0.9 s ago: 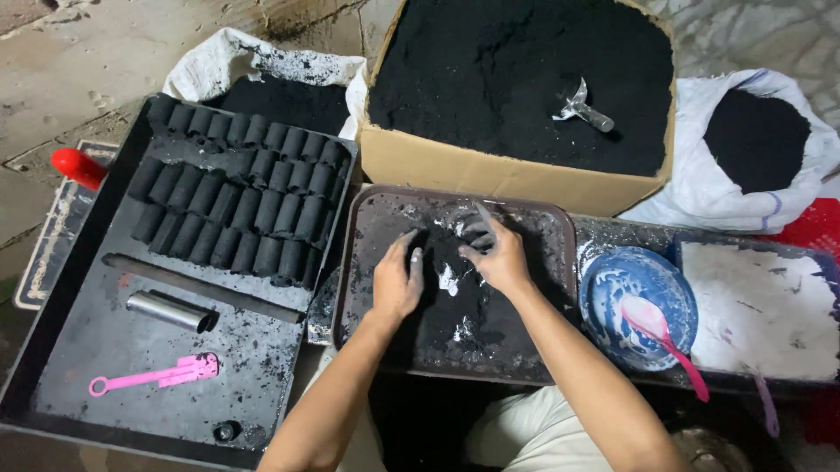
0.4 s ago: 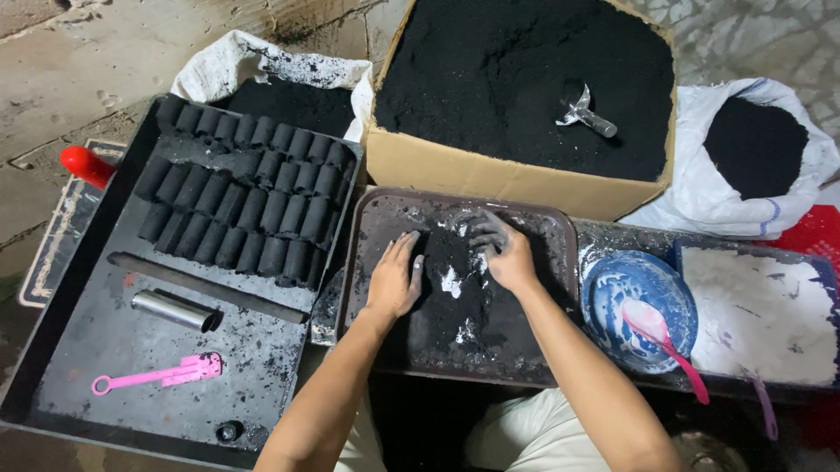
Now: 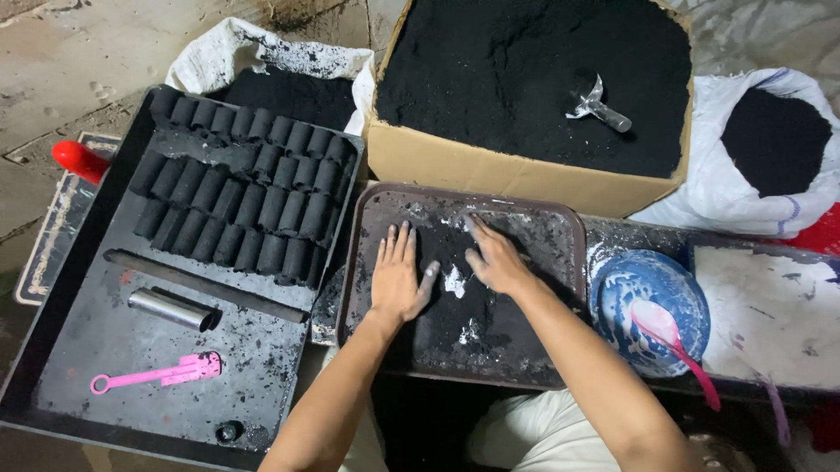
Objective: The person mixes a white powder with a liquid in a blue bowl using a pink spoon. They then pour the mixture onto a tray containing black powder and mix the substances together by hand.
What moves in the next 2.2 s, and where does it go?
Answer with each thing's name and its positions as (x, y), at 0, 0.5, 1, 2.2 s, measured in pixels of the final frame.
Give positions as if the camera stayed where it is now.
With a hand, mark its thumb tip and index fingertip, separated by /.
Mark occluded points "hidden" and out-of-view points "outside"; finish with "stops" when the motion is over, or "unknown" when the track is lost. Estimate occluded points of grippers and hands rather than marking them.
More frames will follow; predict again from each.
mound of black powder with white paste: (454, 283) (439, 290) (439, 292) (447, 289)
left hand: (437, 264)/(414, 234) (412, 273)/(404, 231) stops
right hand: (471, 254)/(466, 221) (429, 267)/(438, 223) (430, 278)/(440, 235) (455, 269)/(466, 228)

